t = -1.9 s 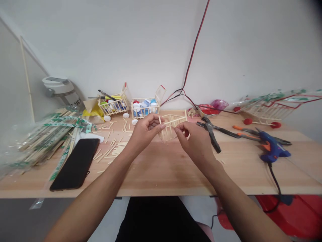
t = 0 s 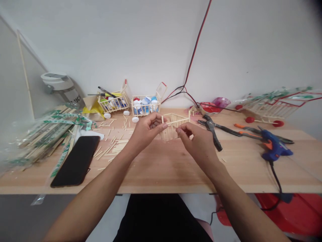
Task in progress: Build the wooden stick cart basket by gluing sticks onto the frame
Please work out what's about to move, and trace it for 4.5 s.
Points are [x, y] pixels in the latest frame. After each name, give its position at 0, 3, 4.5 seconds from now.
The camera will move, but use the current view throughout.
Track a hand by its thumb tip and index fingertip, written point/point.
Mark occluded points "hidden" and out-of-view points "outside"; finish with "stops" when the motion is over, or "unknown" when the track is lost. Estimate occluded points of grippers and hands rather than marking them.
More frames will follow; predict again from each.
blue hot glue gun: [274, 146] [296, 141] [209, 148]
right hand: [179, 130]/[179, 135] [283, 140]/[268, 147] [202, 156]/[201, 160]

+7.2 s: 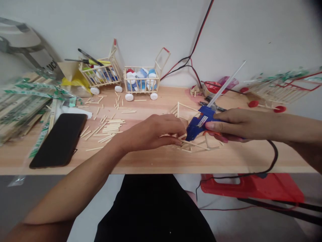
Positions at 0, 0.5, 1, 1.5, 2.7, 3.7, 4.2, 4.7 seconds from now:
wooden stick basket frame: [188, 128] [188, 128] [188, 128] [187, 128] [180, 100] [181, 97] [182, 98] [181, 100]
blue hot glue gun: [202, 122] [201, 123] [201, 122] [202, 122] [238, 119] [262, 118] [261, 123] [266, 126]
left hand: [186, 143]/[183, 144] [186, 144]/[182, 142] [185, 143]/[181, 142] [185, 142]/[181, 141] [170, 105]/[165, 104] [168, 105]/[167, 102] [169, 106]/[166, 104] [171, 108]/[168, 107]
right hand: [203, 127]/[221, 140] [201, 128]/[219, 137] [204, 128]/[220, 137] [204, 128]/[220, 137] [239, 126]/[225, 138] [260, 124]/[264, 116] [265, 129]/[270, 119] [191, 114]/[188, 111]

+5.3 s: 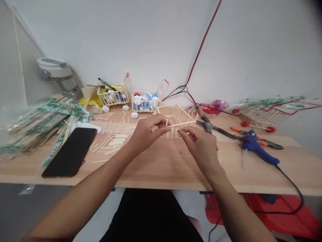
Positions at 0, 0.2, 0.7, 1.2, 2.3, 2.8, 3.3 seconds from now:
left hand: [172, 129]/[169, 128] [172, 126]/[169, 127] [172, 129]/[169, 128] [171, 128]/[168, 127] [165, 119]/[160, 118] [164, 119]/[161, 117] [166, 121]/[161, 120]
right hand: [181, 131]/[179, 132] [181, 131]/[180, 133] [181, 132]/[180, 134] [189, 131]/[185, 131] [214, 130]/[204, 132] [235, 154]/[234, 155] [221, 161]/[223, 164]

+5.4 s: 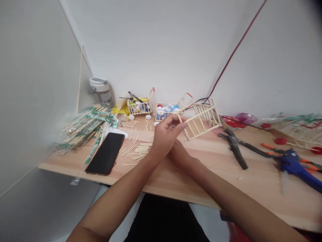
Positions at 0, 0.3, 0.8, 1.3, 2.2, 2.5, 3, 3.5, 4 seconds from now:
wooden stick basket frame: [200, 120] [200, 120] [199, 123] [203, 126] [204, 129] [205, 130] [206, 131] [208, 133] [208, 134]
short wooden stick: hidden hidden [211, 133] [205, 136] [207, 138] [207, 139] [209, 141] stops
left hand: [188, 123]/[185, 122] [185, 121]/[182, 121] [186, 123]/[182, 122] [194, 128]/[189, 127] [194, 130]/[191, 128] [195, 131]/[191, 129] [197, 133]/[193, 132] [199, 136]/[195, 134] [199, 136]/[196, 135]

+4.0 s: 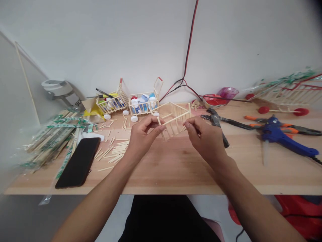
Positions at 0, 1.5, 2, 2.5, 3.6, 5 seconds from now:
wooden stick basket frame: [175, 121] [173, 121] [168, 119] [163, 118] stops
short wooden stick: [183, 128] [184, 123] [177, 127] [177, 128] [193, 121] [177, 125]
left hand: [166, 126]/[164, 125] [164, 126]/[163, 125] [159, 120]/[157, 121] [156, 120]/[154, 120] [155, 123]/[155, 123] [150, 121]/[148, 121]
right hand: [187, 125]/[185, 126] [194, 121]/[188, 120] [185, 128]/[181, 126] [184, 129]/[182, 126] [195, 125]/[197, 120] [183, 129]/[182, 128]

